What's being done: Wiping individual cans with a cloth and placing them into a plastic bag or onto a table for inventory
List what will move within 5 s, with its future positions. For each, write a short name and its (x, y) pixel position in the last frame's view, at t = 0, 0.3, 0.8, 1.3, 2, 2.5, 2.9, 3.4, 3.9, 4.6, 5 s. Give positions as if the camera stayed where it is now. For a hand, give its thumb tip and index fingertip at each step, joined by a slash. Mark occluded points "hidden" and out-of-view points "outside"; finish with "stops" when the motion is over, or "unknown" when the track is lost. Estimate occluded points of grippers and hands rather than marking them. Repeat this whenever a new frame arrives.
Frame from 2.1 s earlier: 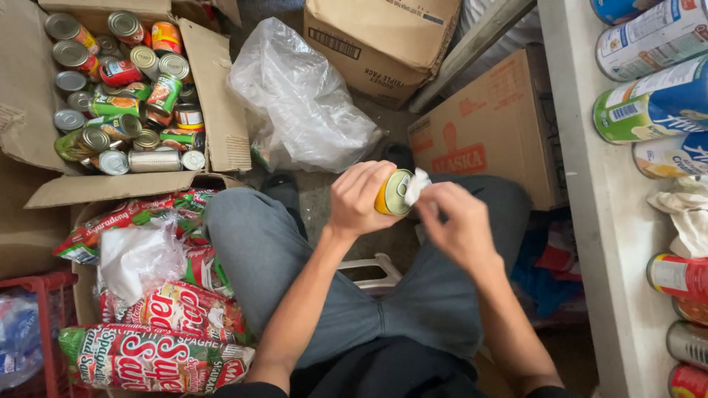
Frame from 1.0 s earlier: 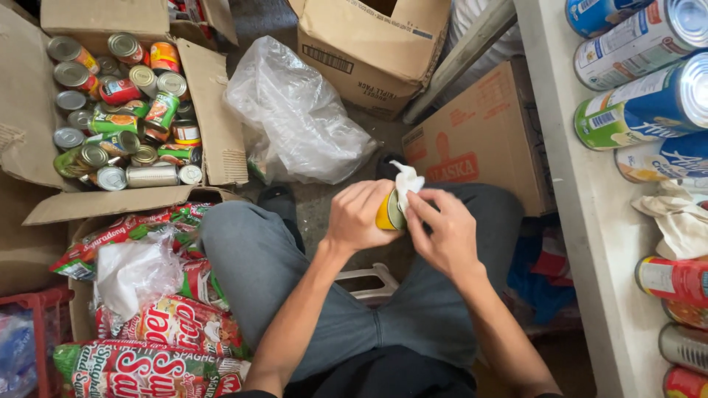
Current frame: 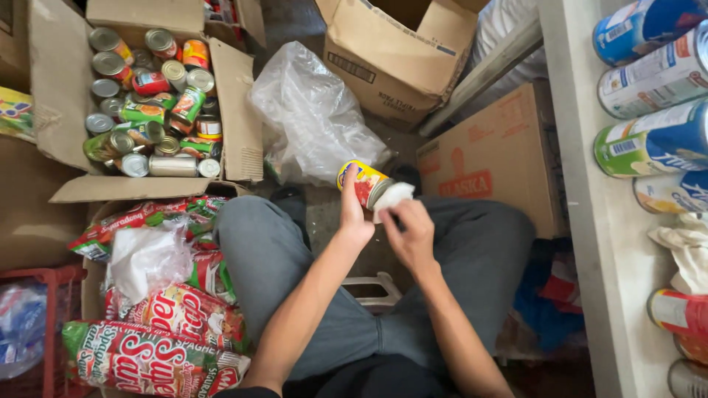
yellow-labelled can: (366, 185) (366, 184) (369, 184) (366, 182) (369, 181) (381, 188) (387, 193) (393, 198) (381, 192) (375, 193) (383, 192)
small white wiping cloth: (393, 198) (392, 196) (413, 179) (390, 194) (395, 186) (433, 178) (411, 173) (416, 168) (416, 167) (401, 196) (404, 188)
left hand: (353, 163)/(368, 175) (360, 163)/(369, 175) (362, 164)/(371, 176) (359, 161)/(369, 173) (359, 159)/(375, 170) (378, 170)/(380, 174) (375, 184)/(371, 166) (369, 178)/(376, 170) (383, 177)/(367, 171) (377, 183)/(373, 169) (384, 184)/(382, 171)
right hand: (381, 211)/(386, 211) (378, 208)/(383, 210) (400, 187)/(402, 190) (375, 205)/(378, 212) (392, 182)/(392, 188) (428, 189)/(430, 188) (407, 197)/(407, 170) (411, 193)/(422, 157) (398, 207)/(406, 170) (375, 232)/(393, 197) (373, 214)/(404, 183)

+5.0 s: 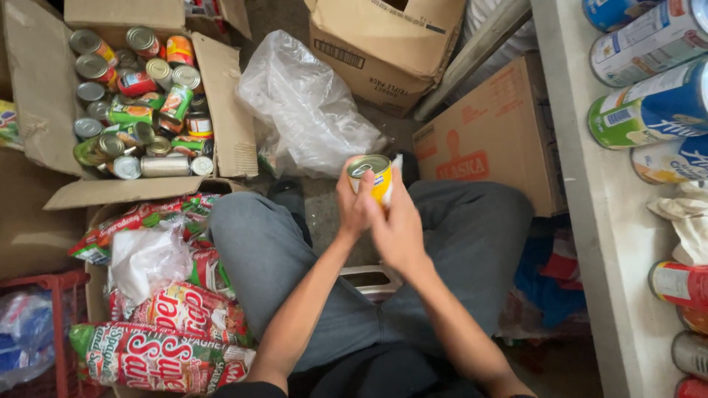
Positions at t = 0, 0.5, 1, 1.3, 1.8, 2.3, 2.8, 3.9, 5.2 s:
yellow-labelled can: (373, 179) (379, 188) (372, 180) (368, 181) (365, 184) (374, 189) (379, 186) (366, 174) outside
small white wiping cloth: (394, 175) (393, 158) (394, 230) (468, 185) (395, 175) (392, 202) (408, 159) (388, 169) (458, 236)
left hand: (373, 171)/(371, 158) (361, 164)/(377, 161) (334, 157)/(379, 163) (329, 159)/(374, 149) (336, 164)/(363, 159) (354, 167)/(365, 160) (363, 158)/(382, 155) (337, 162)/(379, 159) (631, 226)/(651, 161)
right hand: (363, 202)/(394, 169) (370, 187)/(398, 158) (425, 226)/(406, 211) (509, 193)/(505, 165) (370, 213)/(367, 182) (396, 227)/(380, 213) (398, 202)/(404, 165) (354, 231)/(370, 183) (480, 235)/(468, 234)

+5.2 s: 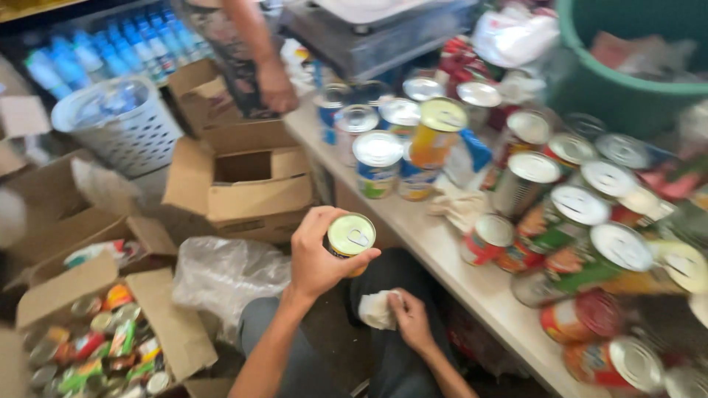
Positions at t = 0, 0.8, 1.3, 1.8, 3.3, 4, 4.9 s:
yellow-labelled can: (350, 241) (430, 209) (463, 213) stops
small white wiping cloth: (377, 310) (379, 306) (387, 311) (386, 315) (326, 265) (285, 312) (295, 280)
clear plastic bag: (229, 282) (229, 282) (229, 282) (229, 282) (259, 280) (257, 297) (257, 300)
left hand: (374, 251)/(348, 218) (468, 227)/(446, 180) (446, 228)/(437, 219) (459, 237)/(463, 216) (262, 323)/(269, 326) (294, 345)/(301, 352) (278, 321)/(277, 326)
right hand: (391, 299)/(386, 303) (393, 299)/(385, 301) (397, 299)/(388, 291) (395, 303)/(390, 305) (314, 270)/(320, 259) (290, 317)/(289, 313) (305, 322)/(293, 306)

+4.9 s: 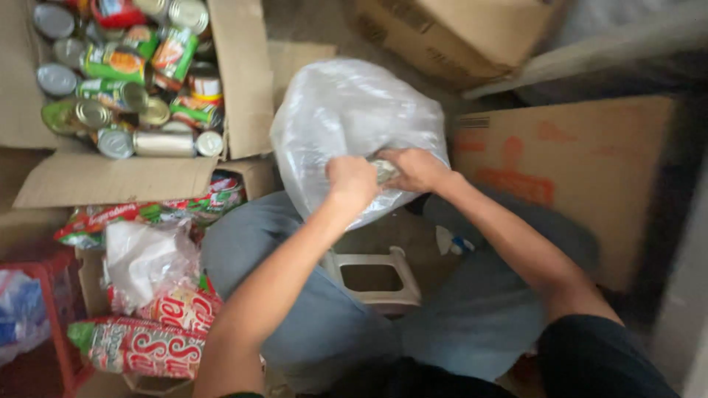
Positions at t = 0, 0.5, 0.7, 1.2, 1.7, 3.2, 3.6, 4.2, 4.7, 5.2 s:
small white wiping cloth: (442, 178) (546, 215) (570, 223) (520, 258) (499, 274) (505, 231) (512, 240) (467, 256) (465, 274) (460, 272)
clear plastic bag: (354, 133) (378, 245) stops
unlabelled silver can: (383, 171) (480, 209) (465, 229) (464, 248) (468, 236) (480, 268) (477, 276) (447, 256) (448, 241) (452, 253)
left hand: (367, 183)/(360, 183) (468, 188)/(482, 203) (457, 207)/(465, 214) (473, 241)/(473, 199) (452, 232)/(468, 214) (483, 240)/(483, 249) (471, 234)/(475, 237) (444, 210)/(455, 221) (437, 211)/(436, 204) (427, 226)/(439, 226)
right hand: (386, 191)/(379, 157) (600, 211)/(593, 168) (573, 225)/(604, 211) (473, 328)/(520, 243) (395, 328)/(482, 273) (453, 278)/(505, 238) (469, 285)/(510, 230) (428, 306)/(464, 253) (375, 321)/(424, 273) (377, 328)/(442, 276)

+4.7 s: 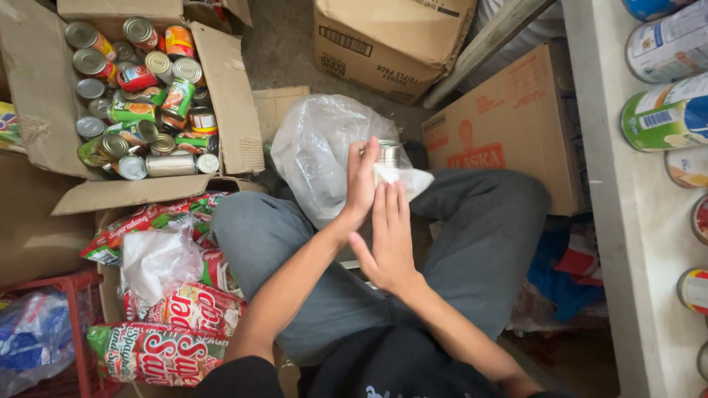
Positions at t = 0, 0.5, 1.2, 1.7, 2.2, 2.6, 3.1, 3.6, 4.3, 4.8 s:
small white wiping cloth: (405, 180) (398, 173) (399, 143) (397, 143) (428, 163) (452, 179) (421, 181) (418, 175) (421, 196) (420, 216)
unlabelled silver can: (386, 157) (384, 155) (382, 154) (378, 165) (385, 177) (392, 182) (402, 187) (409, 198) stops
left hand: (376, 140)/(379, 144) (367, 146)/(380, 152) (379, 142)/(383, 146) (373, 153)/(389, 148) (409, 187)/(404, 170) (416, 181)/(396, 163) (413, 178)/(403, 168) (419, 202)/(408, 167) (410, 202)/(410, 159) (394, 189)/(416, 159)
right hand: (345, 235)/(376, 188) (346, 234)/(385, 179) (379, 183)/(397, 143) (357, 186)/(404, 143) (382, 201)/(384, 197) (474, 184)/(454, 172) (418, 192)/(421, 185) (418, 182)/(417, 180) (422, 195)/(422, 195) (417, 204)/(418, 208)

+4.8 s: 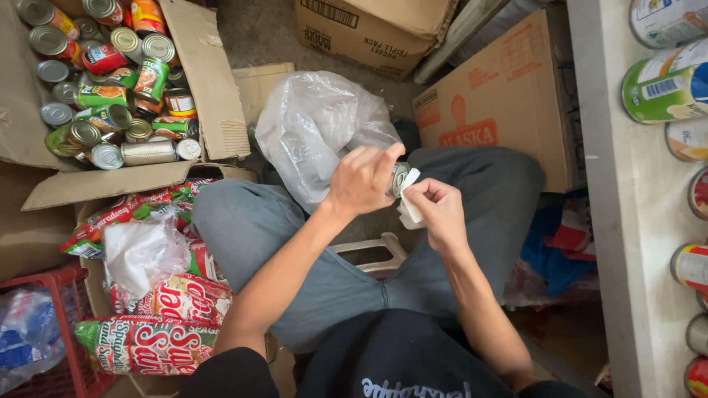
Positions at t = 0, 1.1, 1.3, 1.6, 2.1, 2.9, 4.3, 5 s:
small white wiping cloth: (410, 201) (413, 174) (423, 155) (410, 172) (389, 173) (384, 153) (385, 155) (368, 193)
unlabelled silver can: (399, 180) (393, 177) (396, 177) (390, 174) (384, 164) (356, 133) stops
left hand: (382, 174)/(404, 142) (384, 171)/(400, 138) (390, 173)/(400, 141) (381, 168)/(396, 138) (381, 170)/(388, 132) (357, 116)/(365, 123) (358, 123)/(362, 129) (357, 116)/(360, 122)
right hand: (407, 189)/(408, 193) (411, 183)/(413, 182) (423, 166)/(422, 164) (408, 180)/(408, 179) (391, 183)/(391, 185) (377, 154)/(386, 166) (385, 147)/(389, 153) (359, 198)/(357, 198)

